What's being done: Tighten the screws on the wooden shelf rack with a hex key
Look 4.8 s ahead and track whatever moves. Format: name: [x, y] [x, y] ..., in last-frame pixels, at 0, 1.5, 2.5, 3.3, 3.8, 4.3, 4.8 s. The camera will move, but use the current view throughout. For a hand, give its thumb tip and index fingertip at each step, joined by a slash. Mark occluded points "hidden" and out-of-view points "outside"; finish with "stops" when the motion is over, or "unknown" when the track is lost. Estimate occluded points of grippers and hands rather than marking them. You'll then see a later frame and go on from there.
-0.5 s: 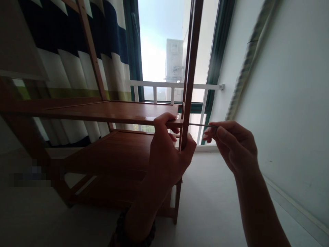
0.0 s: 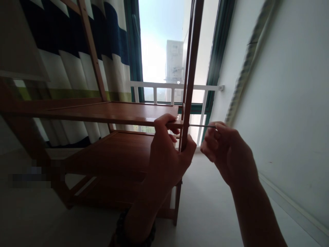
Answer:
right hand: [216, 124]/[216, 136] [218, 120]/[208, 133] [218, 124]/[218, 151] [220, 119]/[203, 133] [212, 127]/[208, 124] [223, 136]/[212, 121] [226, 119]/[209, 127]

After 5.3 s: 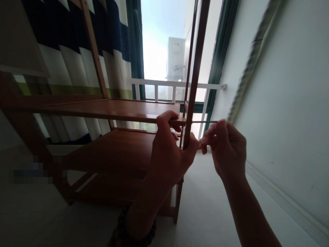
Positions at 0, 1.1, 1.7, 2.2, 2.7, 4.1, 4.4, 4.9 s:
right hand: [221, 122]/[212, 134] [225, 121]/[221, 115] [221, 122]/[217, 120] [232, 126]/[215, 127] [222, 126]/[215, 121] [225, 126]/[221, 115] [220, 121]/[214, 136] [227, 130]/[218, 124]

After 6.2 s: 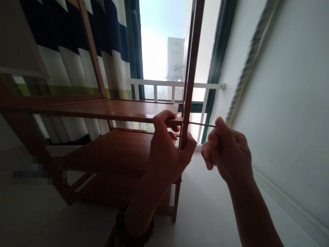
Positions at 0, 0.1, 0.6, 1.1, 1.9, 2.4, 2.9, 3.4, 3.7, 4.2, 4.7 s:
left hand: [189, 137]/[176, 116] [189, 137]/[176, 116] [188, 136]/[177, 116] [192, 137]/[177, 117] [136, 111]/[174, 132] [167, 107]/[189, 125] [169, 112]/[189, 121] [168, 112]/[186, 122] [170, 109]/[186, 127] [169, 105]/[191, 131] [165, 104]/[192, 135]
right hand: [220, 120]/[208, 146] [222, 121]/[208, 136] [216, 126]/[211, 122] [210, 127]/[217, 105] [210, 126]/[213, 107] [215, 125]/[213, 103] [218, 124]/[217, 102] [218, 124]/[217, 109] [218, 120]/[211, 112] [219, 123]/[218, 109] [217, 121]/[209, 121]

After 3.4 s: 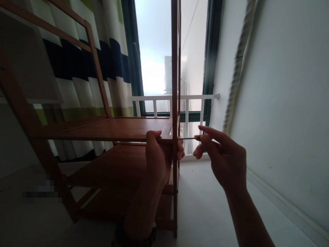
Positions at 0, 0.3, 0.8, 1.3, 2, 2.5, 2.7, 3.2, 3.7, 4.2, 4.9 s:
left hand: [162, 131]/[176, 140] [163, 129]/[176, 143] [161, 126]/[181, 147] [158, 126]/[183, 150] stops
right hand: [202, 140]/[200, 128] [203, 136]/[197, 129] [203, 139]/[202, 127] [202, 137]/[196, 137] [206, 145]/[200, 137] [204, 134]/[197, 145] [201, 133]/[197, 142] [203, 137]/[201, 159] [206, 148]/[200, 135] [205, 133]/[196, 144] [201, 136]/[201, 159]

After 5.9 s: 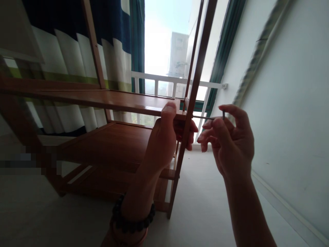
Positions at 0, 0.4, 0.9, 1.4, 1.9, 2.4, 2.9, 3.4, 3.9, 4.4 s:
left hand: [169, 98]/[199, 125] [168, 97]/[199, 127] [169, 99]/[199, 128] [167, 97]/[200, 124] [169, 96]/[201, 127] [169, 97]/[200, 128] [168, 97]/[203, 120] [168, 99]/[201, 121] stops
right hand: [219, 120]/[223, 109] [221, 116]/[223, 154] [222, 132]/[214, 117] [230, 114]/[209, 123] [226, 118]/[211, 135] [218, 120]/[214, 121] [217, 136]/[213, 115] [223, 128]/[210, 117] [232, 112]/[209, 125] [223, 118]/[216, 115]

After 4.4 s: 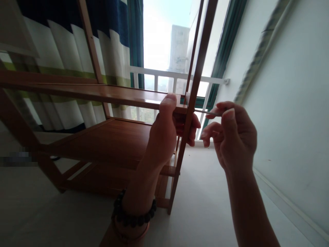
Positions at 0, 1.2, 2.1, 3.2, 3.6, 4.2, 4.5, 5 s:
metal hex key: [209, 113] [211, 116] [211, 110] [186, 156] [132, 182] [116, 169] [110, 166] [110, 169]
left hand: [167, 88]/[201, 114] [170, 91]/[198, 125] [170, 88]/[198, 126] [164, 179]/[177, 171] [44, 178]/[8, 162] [45, 186]/[57, 168] [31, 176]/[27, 167] [38, 170]/[33, 162]
right hand: [226, 112]/[219, 109] [237, 107]/[210, 116] [225, 111]/[214, 129] [205, 149]/[192, 158] [135, 184]/[133, 185] [120, 165]/[123, 159] [119, 157]/[122, 161] [114, 159]/[119, 155]

